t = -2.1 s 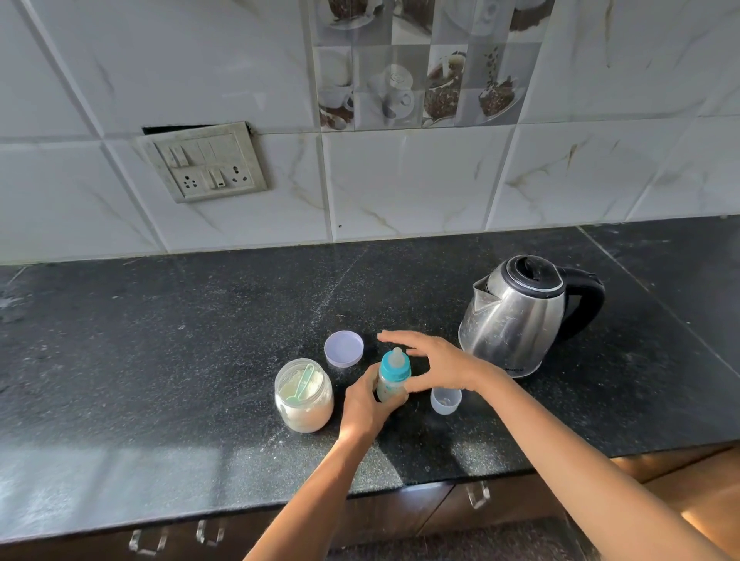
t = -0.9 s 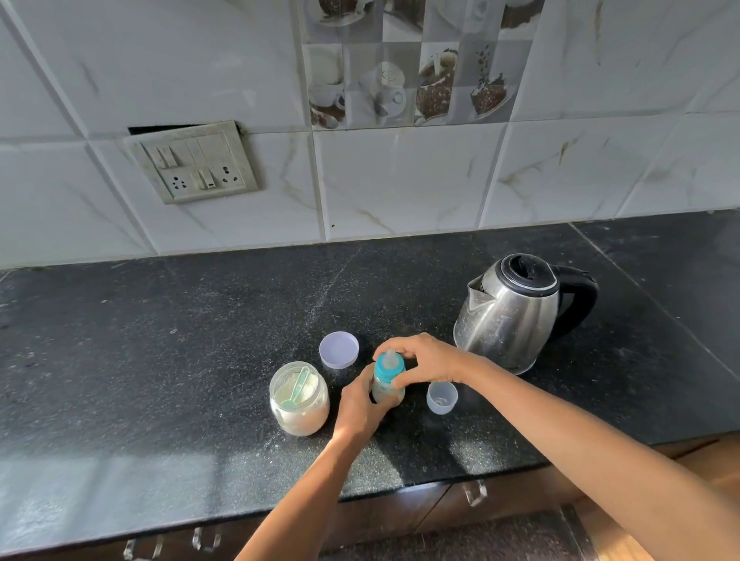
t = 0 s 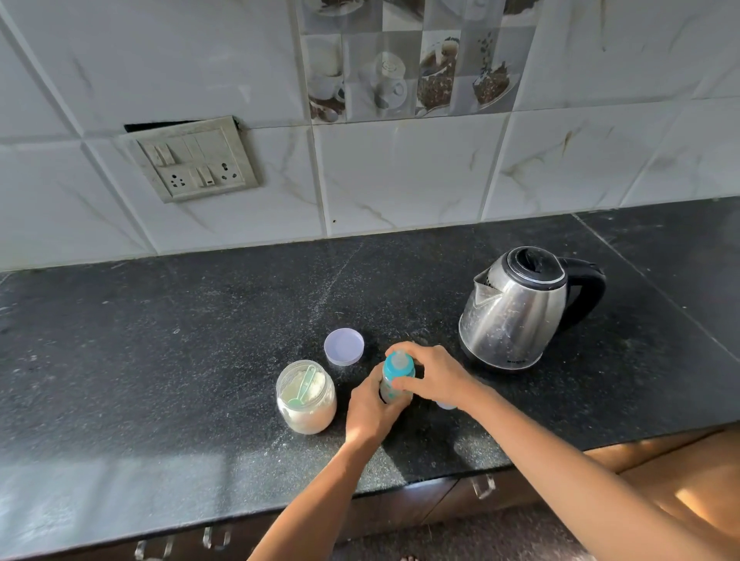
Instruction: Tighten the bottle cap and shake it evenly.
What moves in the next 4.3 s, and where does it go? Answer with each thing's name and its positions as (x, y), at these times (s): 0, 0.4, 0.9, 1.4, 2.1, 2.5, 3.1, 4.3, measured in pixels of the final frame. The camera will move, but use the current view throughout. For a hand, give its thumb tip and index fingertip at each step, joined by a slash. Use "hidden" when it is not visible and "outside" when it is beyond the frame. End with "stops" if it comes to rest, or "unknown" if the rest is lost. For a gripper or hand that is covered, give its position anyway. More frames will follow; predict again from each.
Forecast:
baby bottle with teal collar: (397, 378) (398, 376) (399, 381) (399, 381) (397, 385) (398, 383) (403, 378) (437, 347)
clear plastic bottle cap: (446, 405) (446, 405) (446, 405) (429, 352) (401, 364) (401, 363) (409, 351) (419, 311)
left hand: (412, 394)/(402, 367) (405, 385)/(400, 373) (419, 405)/(399, 367) (410, 395)/(395, 363) (409, 393)/(393, 363) (411, 395)/(396, 365) (383, 402)/(364, 378) (380, 404)/(369, 381)
right hand: (394, 384)/(388, 352) (386, 372)/(399, 349) (440, 411)/(468, 372) (432, 365)/(417, 332) (413, 372)/(384, 348) (398, 377)/(393, 340) (391, 385)/(398, 340) (428, 313)/(396, 308)

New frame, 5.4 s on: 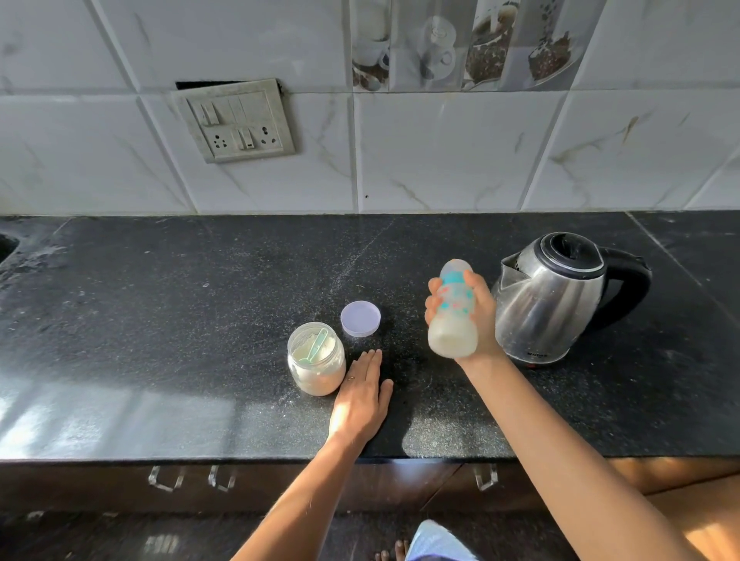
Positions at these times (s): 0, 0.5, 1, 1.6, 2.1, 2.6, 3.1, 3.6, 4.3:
baby bottle with teal collar: (454, 312) (441, 334) (442, 331) (439, 338) (455, 320) (449, 326) (454, 314) (454, 297) (452, 316)
clear plastic bottle cap: (456, 270) (446, 293) (453, 290) (431, 293) (444, 280) (434, 274) (439, 266) (452, 261) (447, 265)
right hand: (459, 274)/(439, 282) (445, 290)/(434, 304) (446, 288)/(435, 298) (436, 292)/(413, 305) (456, 274)/(424, 294) (439, 281)/(405, 286) (444, 274)/(416, 277) (463, 264)/(428, 267) (452, 272)/(425, 277)

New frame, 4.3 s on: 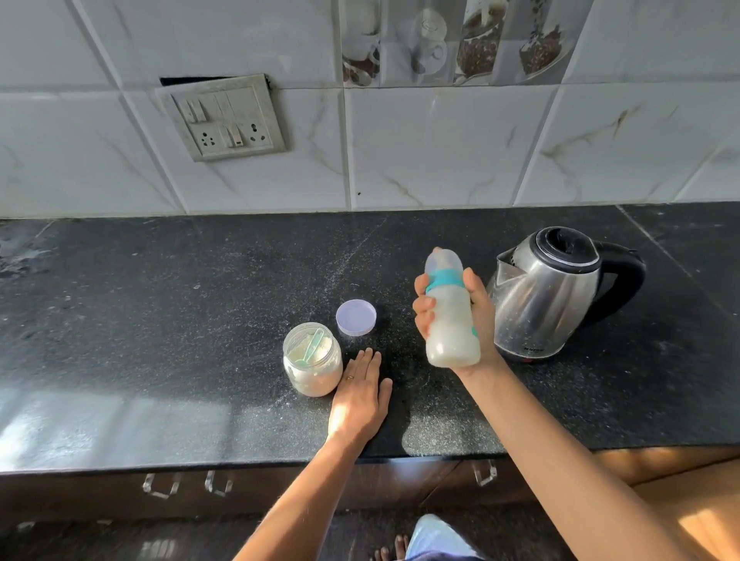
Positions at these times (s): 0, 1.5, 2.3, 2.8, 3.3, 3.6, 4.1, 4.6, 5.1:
baby bottle with teal collar: (450, 313) (464, 326) (468, 317) (471, 336) (470, 334) (468, 333) (456, 323) (453, 325) (446, 315)
clear plastic bottle cap: (443, 263) (457, 269) (457, 266) (452, 280) (451, 282) (456, 282) (455, 280) (455, 276) (454, 270)
right hand: (449, 269)/(421, 275) (458, 273)/(429, 262) (457, 271)/(425, 282) (461, 279)/(431, 272) (457, 283)/(424, 285) (470, 283)/(439, 276) (467, 276)/(430, 284) (460, 280)/(433, 279) (459, 275)/(431, 280)

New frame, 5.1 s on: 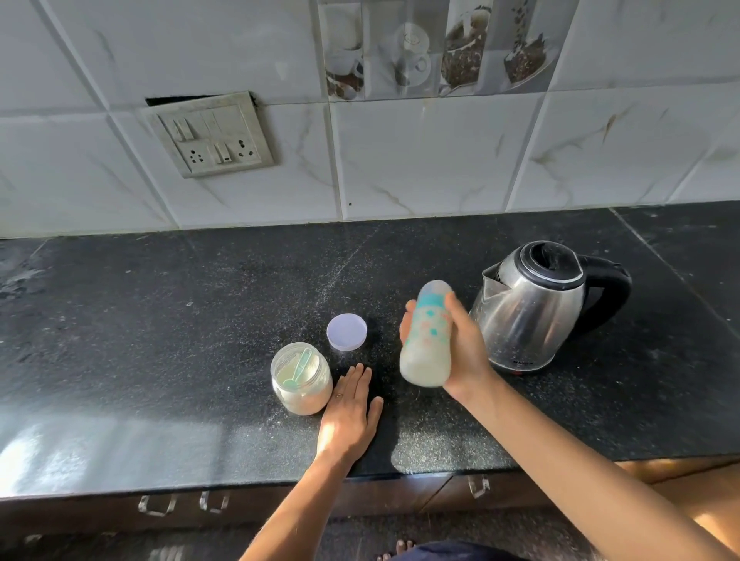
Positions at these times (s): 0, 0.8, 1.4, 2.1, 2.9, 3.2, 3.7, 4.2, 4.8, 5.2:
baby bottle with teal collar: (429, 335) (418, 349) (425, 352) (431, 327) (440, 295) (443, 308) (434, 328) (444, 304) (445, 325) (439, 302)
clear plastic bottle cap: (436, 289) (418, 296) (421, 298) (432, 273) (459, 249) (458, 261) (440, 275) (459, 257) (438, 272) (445, 261)
right hand: (441, 295)/(414, 299) (422, 305)/(410, 283) (429, 303)/(415, 281) (439, 280)/(419, 264) (454, 257)/(437, 251) (453, 266)/(433, 267) (446, 283)/(423, 279) (463, 263)/(431, 263) (444, 272)/(423, 261) (449, 256)/(425, 262)

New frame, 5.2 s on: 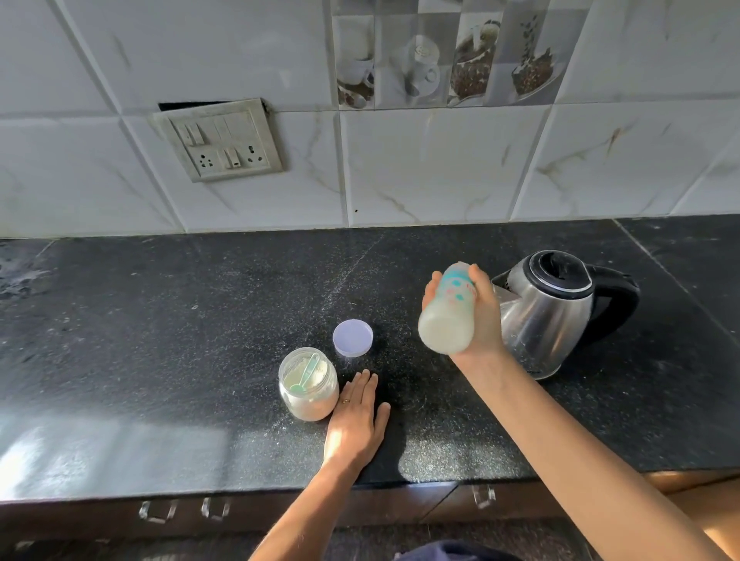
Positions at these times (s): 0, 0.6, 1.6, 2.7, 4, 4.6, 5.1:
baby bottle with teal collar: (451, 309) (439, 328) (444, 343) (471, 326) (446, 342) (437, 364) (450, 332)
clear plastic bottle cap: (458, 268) (442, 280) (439, 289) (477, 285) (442, 285) (436, 305) (466, 282)
right hand: (462, 264)/(437, 269) (443, 278)/(423, 282) (444, 284)/(422, 282) (485, 280)/(458, 283) (449, 282)/(430, 273) (441, 300)/(423, 296) (468, 277)/(443, 280)

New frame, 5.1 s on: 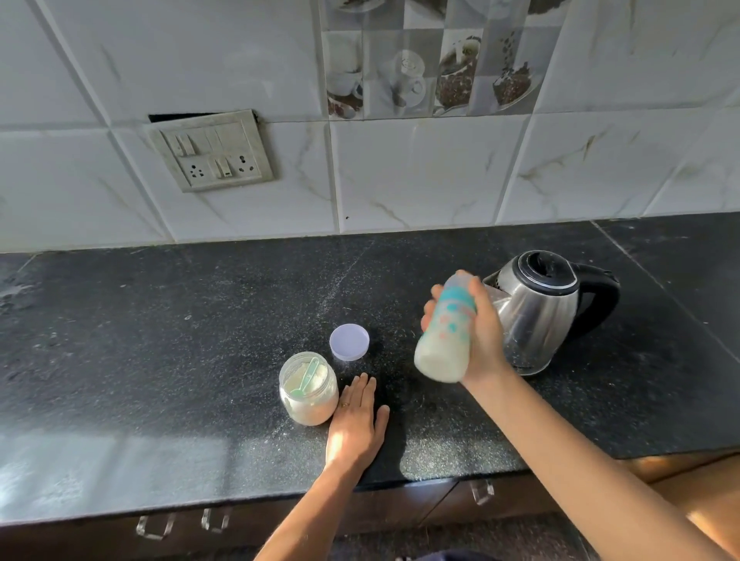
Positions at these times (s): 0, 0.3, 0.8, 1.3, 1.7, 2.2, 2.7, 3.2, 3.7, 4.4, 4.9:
baby bottle with teal collar: (447, 331) (436, 350) (433, 333) (407, 396) (425, 366) (417, 353) (417, 353) (425, 335) (432, 349) (419, 342) (422, 342)
clear plastic bottle cap: (460, 282) (434, 296) (444, 288) (398, 337) (430, 312) (429, 302) (421, 300) (430, 291) (421, 294) (416, 296) (417, 299)
right hand: (462, 277)/(438, 281) (436, 291)/(421, 288) (451, 283)/(422, 288) (405, 328)/(386, 317) (437, 307)/(419, 300) (433, 301)/(417, 299) (427, 296)/(408, 293) (437, 305)/(410, 299) (432, 297)/(399, 303) (429, 308)/(395, 311) (428, 309)/(398, 306)

